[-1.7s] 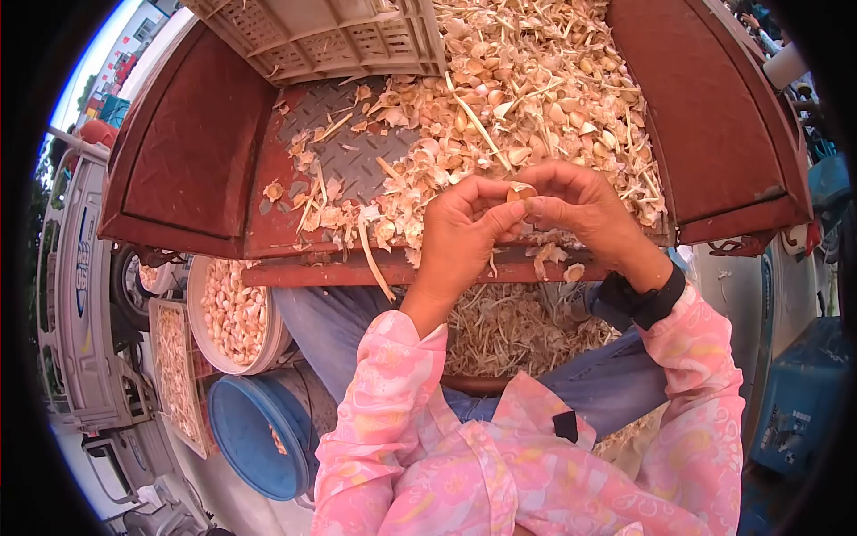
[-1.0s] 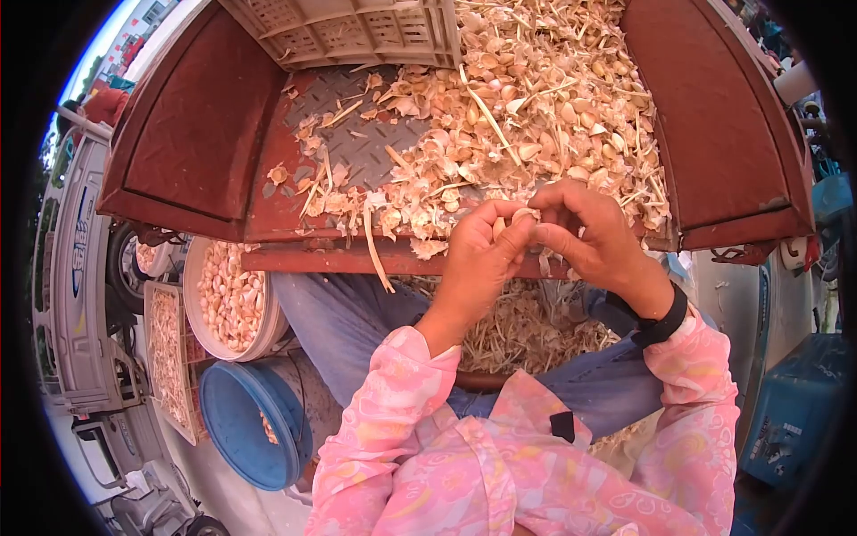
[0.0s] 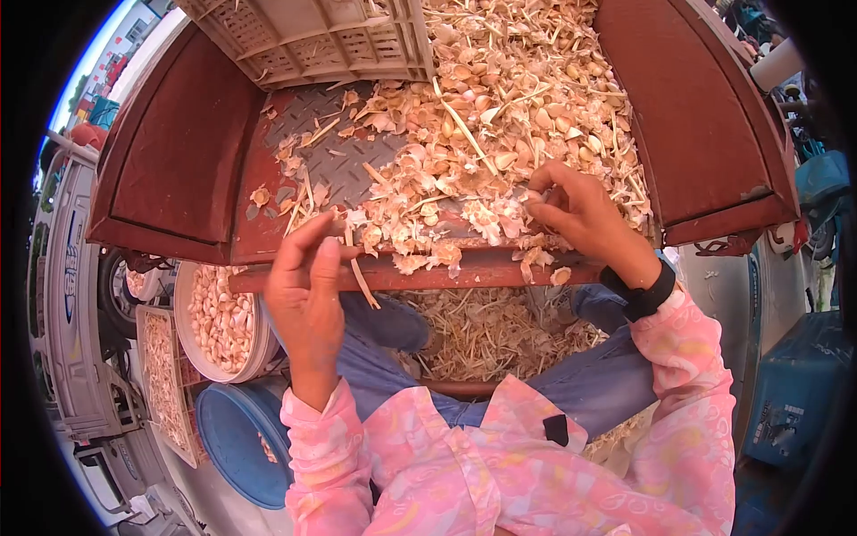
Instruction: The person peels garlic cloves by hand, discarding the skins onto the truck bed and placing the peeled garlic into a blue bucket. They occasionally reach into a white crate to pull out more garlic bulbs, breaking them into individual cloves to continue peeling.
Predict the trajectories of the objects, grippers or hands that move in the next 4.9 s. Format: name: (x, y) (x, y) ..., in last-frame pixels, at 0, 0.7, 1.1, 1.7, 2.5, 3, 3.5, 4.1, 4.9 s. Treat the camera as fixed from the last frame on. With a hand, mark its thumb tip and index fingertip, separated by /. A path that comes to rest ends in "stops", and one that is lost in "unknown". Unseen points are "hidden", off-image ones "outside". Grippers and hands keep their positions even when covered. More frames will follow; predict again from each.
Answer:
garlic clove: hidden hidden hidden hidden hidden hidden (510, 179) (610, 490) hidden
left hand: (331, 241)/(329, 215) outside outside (288, 390)/(311, 344) (475, 223)/(487, 240) (189, 275)/(203, 271) (496, 189)/(501, 160) outside/(622, 524) (456, 236)/(475, 224)
right hand: (536, 205)/(541, 193) (508, 246)/(499, 230) (498, 166)/(498, 161) (492, 227)/(466, 220) (497, 251)/(492, 239) (517, 173)/(519, 169) (526, 184)/(524, 172) (491, 183)/(486, 168) (496, 192)/(491, 180)

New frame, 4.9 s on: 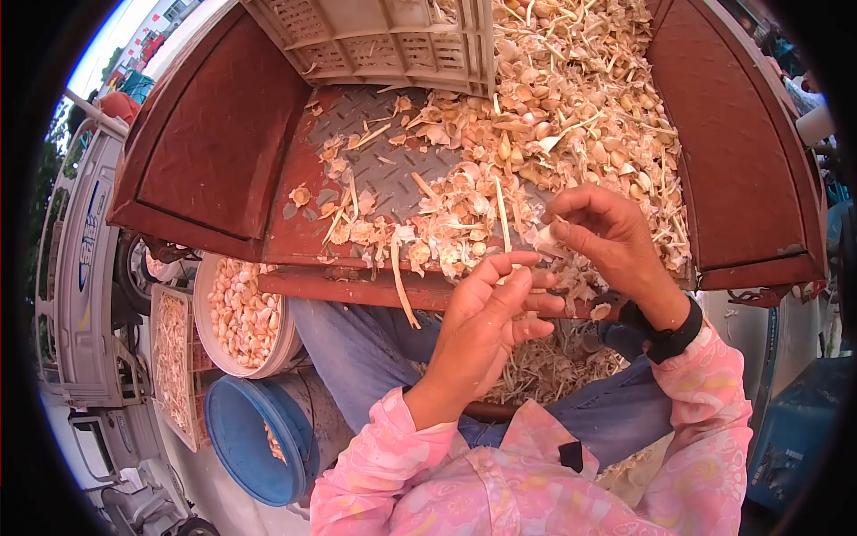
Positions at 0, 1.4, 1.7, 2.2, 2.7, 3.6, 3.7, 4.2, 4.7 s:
garlic clove: (549, 240) (478, 294) hidden hidden hidden hidden hidden hidden hidden
left hand: (518, 270)/(534, 257) (470, 262)/(488, 252) (501, 246)/(514, 236) (520, 260)/(522, 246) (226, 302)/(217, 293) (481, 205)/(486, 182) (488, 194)/(493, 177) (500, 212)/(493, 201) (498, 203)/(492, 201)
right hand: (558, 227)/(553, 214) (536, 194)/(524, 185) (537, 218)/(544, 218) (556, 252)/(556, 246) (590, 239)/(590, 237) outside outside outside (637, 197)/(619, 201)

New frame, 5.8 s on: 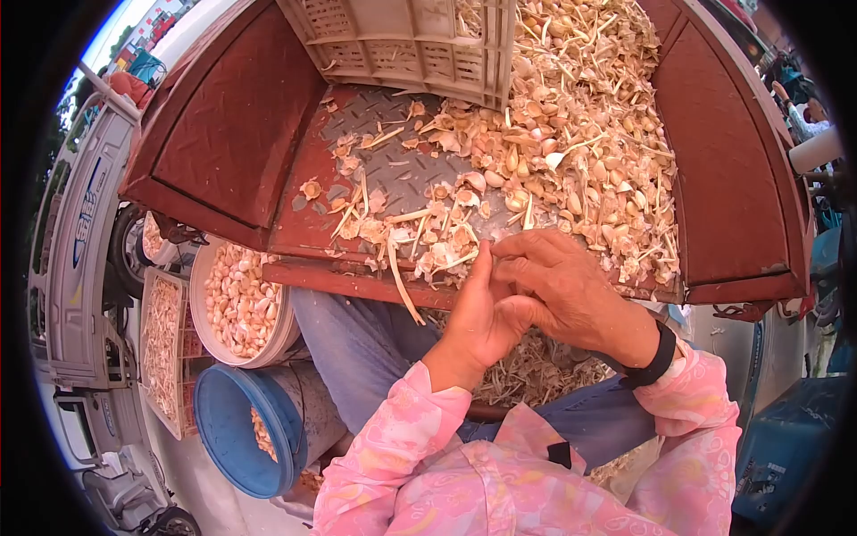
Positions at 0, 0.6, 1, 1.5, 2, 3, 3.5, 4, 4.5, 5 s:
garlic clove: hidden (516, 221) (514, 240) (510, 267) (522, 292) hidden hidden hidden hidden hidden
garlic clove: hidden hidden hidden hidden hidden hidden (468, 229) (426, 236) (482, 191) (485, 230)
left hand: (492, 241)/(519, 241) (217, 271)/(213, 264) (499, 240)/(517, 266) (496, 242)/(525, 247) (509, 260)/(535, 274) (219, 263)/(219, 244) (476, 239)/(488, 229) (439, 224)/(451, 210) (474, 168)/(487, 173) (476, 201)/(496, 208)
right hand: (520, 273)/(521, 256) (524, 231)/(528, 217) (519, 282)/(510, 264) (530, 277)/(518, 256) (537, 286)/(525, 270) (466, 183)/(456, 173) (470, 231)/(469, 210) (489, 186)/(487, 172) (506, 175)/(497, 162) (495, 220)/(493, 209)

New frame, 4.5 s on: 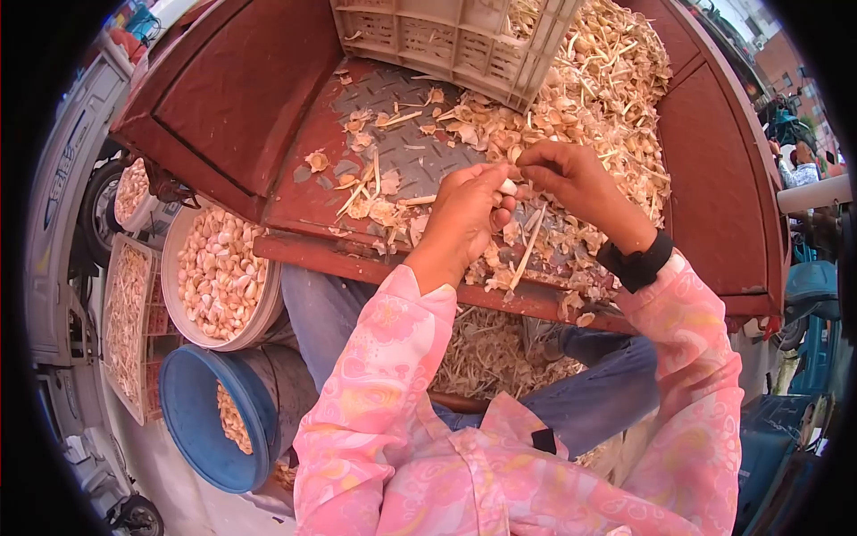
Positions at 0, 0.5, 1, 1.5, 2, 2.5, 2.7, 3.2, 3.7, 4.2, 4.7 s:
garlic clove: (508, 188) (505, 226) (377, 220) hidden hidden hidden hidden hidden hidden hidden hidden
garlic clove: hidden hidden (470, 157) (471, 157) (523, 217) (602, 278) (600, 303) (505, 312) hidden hidden hidden
left hand: (505, 164)/(514, 171) (501, 196)/(516, 205) (384, 183)/(398, 176) (242, 229)/(243, 215) (524, 223)/(520, 212) (590, 277)/(592, 267) (574, 285)/(593, 281) (492, 307)/(516, 328) (214, 241)/(215, 241) (479, 207)/(480, 200) (426, 194)/(454, 197)
right hand: (530, 176)/(523, 162) (519, 217)/(517, 206) (524, 186)/(509, 153) (486, 188)/(487, 179) (532, 231)/(531, 205) (611, 290)/(611, 268) (631, 317)/(625, 301) (517, 323)/(519, 313) (538, 183)/(544, 178) (500, 207)/(498, 195) (476, 155)/(485, 151)

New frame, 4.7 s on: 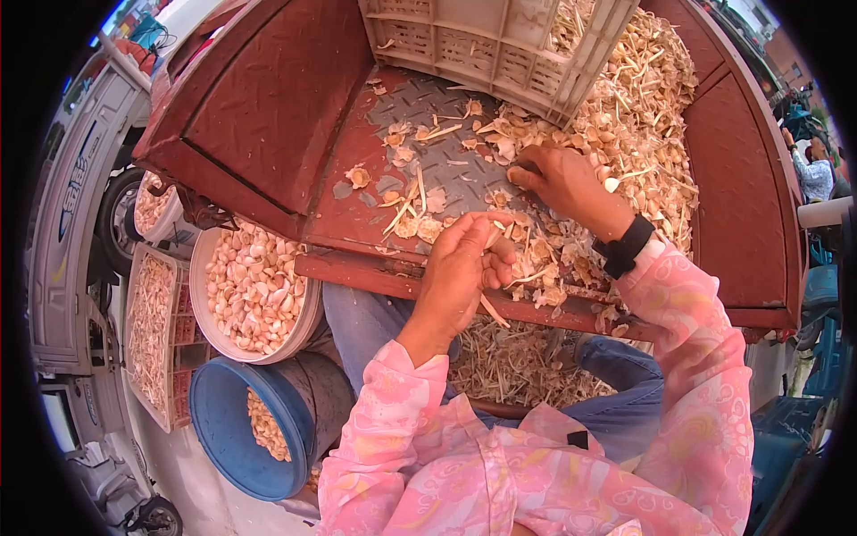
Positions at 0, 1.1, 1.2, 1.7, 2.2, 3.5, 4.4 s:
pinkish garlic clove: hidden (547, 234) (552, 242) (576, 261) hidden (575, 299) (584, 279)
left hand: (481, 219)/(507, 220) (540, 235)/(548, 230) (546, 244)/(552, 239) (579, 267)/(586, 266) outside/(711, 529) (584, 293)/(591, 289) (595, 267)/(601, 262)
right hand: (521, 173)/(529, 168) (551, 250)/(561, 238) (558, 259)/(571, 245) (595, 256)/(601, 248) (604, 314)/(604, 302) (702, 506)/(709, 508) (609, 284)/(612, 277)

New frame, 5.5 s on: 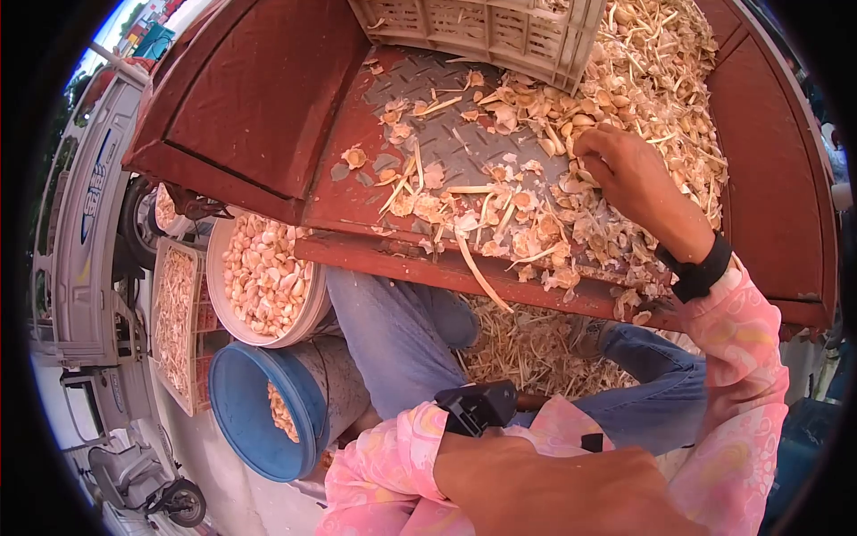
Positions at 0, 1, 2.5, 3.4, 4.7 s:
garlic clove: hidden (607, 266) (695, 222) hidden hidden
right hand: (589, 157)/(590, 156) (615, 272)/(588, 243) (705, 220)/(690, 205) (327, 237)/(336, 214) (574, 266)/(569, 257)

